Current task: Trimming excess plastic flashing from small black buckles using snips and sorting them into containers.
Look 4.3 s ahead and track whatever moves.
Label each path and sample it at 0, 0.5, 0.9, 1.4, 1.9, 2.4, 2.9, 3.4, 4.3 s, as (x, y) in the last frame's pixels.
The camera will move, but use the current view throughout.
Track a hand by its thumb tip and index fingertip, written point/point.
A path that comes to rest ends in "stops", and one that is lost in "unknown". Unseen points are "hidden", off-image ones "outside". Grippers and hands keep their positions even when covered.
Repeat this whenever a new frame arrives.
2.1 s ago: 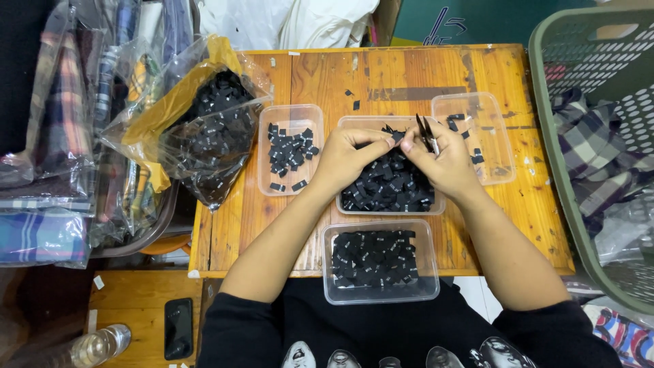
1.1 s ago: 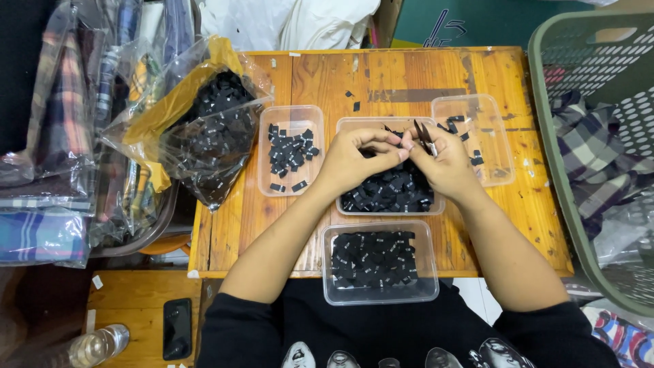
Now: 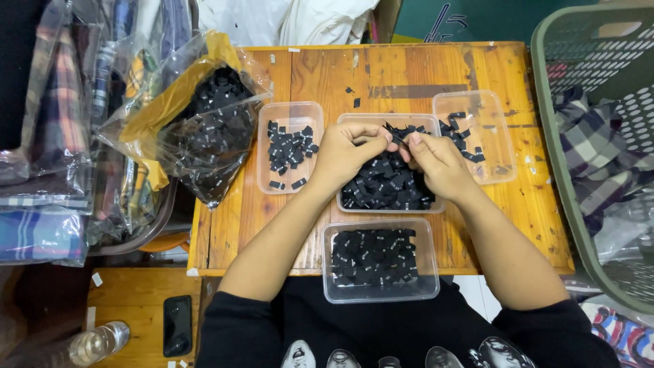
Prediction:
black-bladed thread snips: (411, 149) (409, 148) (410, 148) (409, 150) (417, 145) (431, 146) (434, 137) (425, 130) (418, 143)
left hand: (392, 138)/(395, 133) (392, 139)/(396, 132) (393, 140)/(396, 133) (394, 144)/(399, 137) (394, 137)/(398, 128) (395, 143)/(398, 133) (399, 149)/(401, 141) (394, 132)/(397, 126) (395, 133)/(398, 123)
right hand: (411, 132)/(402, 161) (411, 132)/(407, 165) (410, 131)/(407, 165) (412, 130)/(409, 167) (423, 123)/(403, 157) (399, 151)/(400, 148) (404, 138)/(403, 136) (426, 124)/(407, 138) (424, 122)/(410, 161)

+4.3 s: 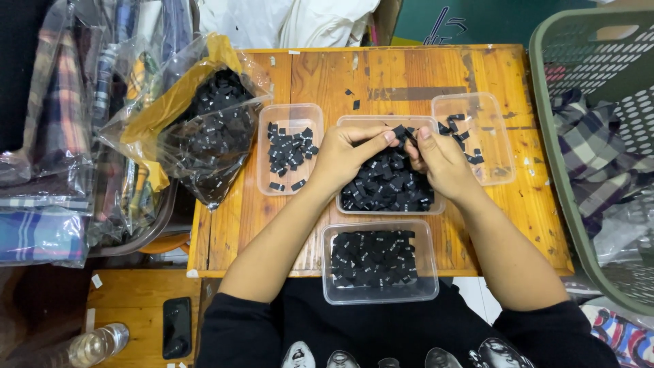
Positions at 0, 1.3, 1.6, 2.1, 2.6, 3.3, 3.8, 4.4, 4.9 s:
black-bladed thread snips: (416, 145) (419, 140) (418, 141) (418, 141) (416, 141) (415, 143) (423, 140) (428, 141) (432, 138)
small flat black buckle piece: (399, 134) (288, 98) (296, 113) (291, 106) hidden hidden hidden hidden hidden
small flat black buckle piece: hidden hidden hidden hidden hidden hidden (385, 163) (392, 148) (397, 144)
left hand: (394, 134)/(396, 124) (283, 104)/(286, 96) (288, 122)/(293, 115) (288, 109)/(293, 107) (313, 128)/(318, 121) (387, 189)/(392, 178) (382, 176)/(385, 164) (384, 152)/(397, 141) (375, 157)/(392, 141)
right hand: (422, 124)/(409, 163) (432, 126)/(400, 145) (431, 127)/(398, 147) (430, 127)/(399, 148) (428, 128)/(399, 149) (425, 130)/(396, 151) (444, 123)/(404, 145) (402, 150)/(402, 142) (404, 143)/(405, 138)

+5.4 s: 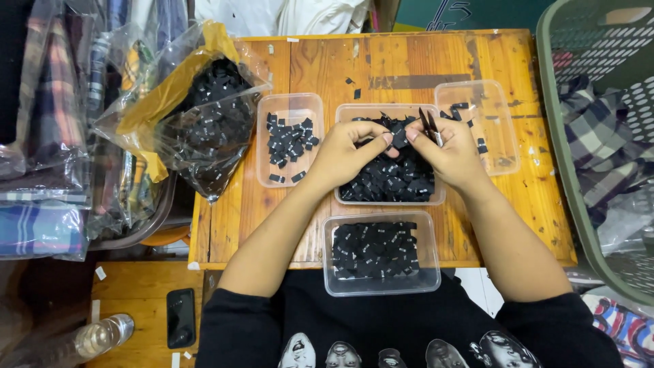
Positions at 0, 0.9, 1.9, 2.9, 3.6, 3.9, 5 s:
black-bladed thread snips: (432, 131) (434, 129) (435, 124) (436, 117) (426, 132) (426, 131) (431, 130)
small flat black buckle piece: hidden hidden hidden (387, 143) (384, 134) (388, 130) (388, 125)
left hand: (392, 136)/(400, 138) (385, 144)/(395, 137) (372, 144)/(387, 120) (381, 146)/(394, 135) (377, 133)/(395, 124) (382, 133)/(396, 126) (376, 123)/(392, 132)
right hand: (403, 129)/(402, 128) (402, 135)/(404, 128) (411, 128)/(408, 126) (425, 117)/(411, 121) (397, 147)/(397, 132) (400, 138)/(398, 133) (401, 138)/(404, 134)

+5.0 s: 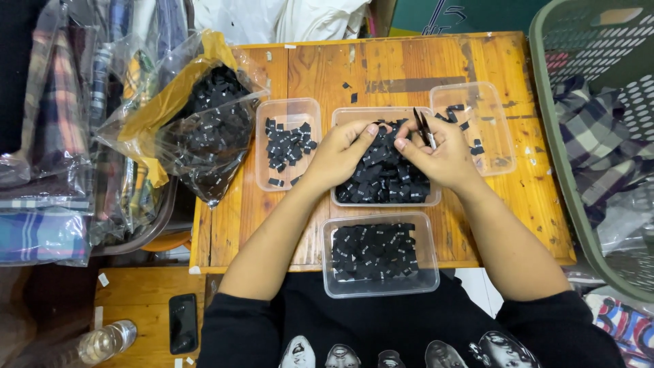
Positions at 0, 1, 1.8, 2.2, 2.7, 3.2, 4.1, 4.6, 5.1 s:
black-bladed thread snips: (425, 132) (419, 137) (422, 134) (420, 136) (419, 137) (411, 141) (404, 144) stops
small flat black buckle piece: (383, 128) (387, 135) (386, 133) (391, 144) (390, 149) (389, 136) stops
left hand: (371, 126)/(387, 134) (383, 152)/(393, 128) (376, 135)/(389, 107) (390, 145)/(390, 137) (392, 158)/(391, 147) (384, 134)/(388, 132) (384, 138)/(389, 133) stops
right hand: (396, 141)/(399, 136) (392, 137)/(388, 139) (397, 140)/(399, 139) (395, 142)/(395, 142) (393, 135)/(391, 136) (414, 122)/(401, 154) (407, 125)/(407, 165) stops

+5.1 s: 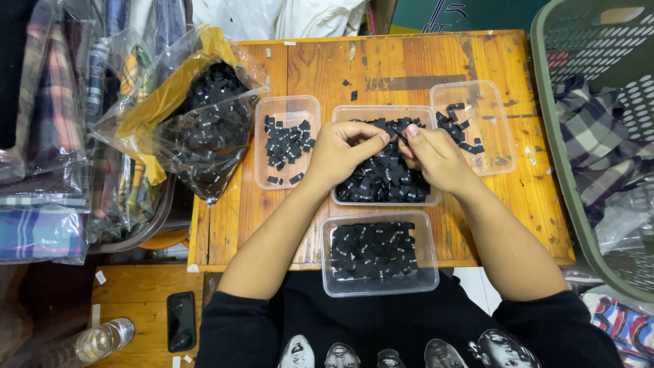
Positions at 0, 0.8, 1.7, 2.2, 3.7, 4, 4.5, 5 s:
black-bladed thread snips: (405, 141) (404, 140) (423, 133) (429, 122) (422, 136) (424, 133) (427, 134) (422, 138)
small flat black buckle piece: (391, 138) (393, 141) (392, 141) (396, 150) (391, 140) (393, 141) (395, 141) (398, 147)
left hand: (386, 137)/(390, 133) (387, 141)/(392, 136) (385, 142)/(391, 139) (390, 148)/(396, 145) (389, 138)/(384, 126) (389, 141)/(384, 129) (394, 147)/(390, 141) (395, 151)/(397, 131)
right hand: (408, 121)/(409, 162) (406, 121)/(412, 163) (393, 142)/(393, 132) (412, 122)/(406, 123) (393, 144)/(395, 139) (393, 147)/(395, 134) (397, 143)/(398, 138) (396, 150)/(396, 145)

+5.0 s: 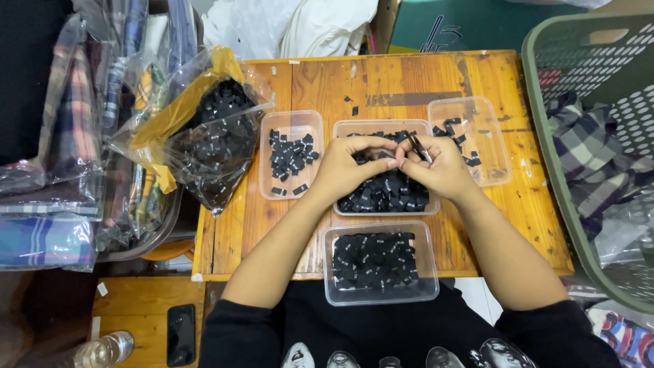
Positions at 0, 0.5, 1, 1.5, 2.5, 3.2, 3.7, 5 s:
black-bladed thread snips: (420, 150) (421, 146) (421, 146) (423, 146) (406, 151) stops
small flat black buckle piece: (398, 158) (392, 154) (394, 158) (395, 152) (390, 144) stops
left hand: (395, 162)/(396, 144) (390, 153)/(391, 149) (388, 161)/(388, 151) (391, 154)/(391, 145) (386, 144)/(386, 137) stops
right hand: (396, 162)/(396, 157) (397, 153)/(398, 149) (396, 153)/(396, 151) (396, 157)/(398, 149) (411, 135)/(398, 165) (408, 133)/(406, 170) (408, 134)/(408, 171) (408, 132)/(411, 171)

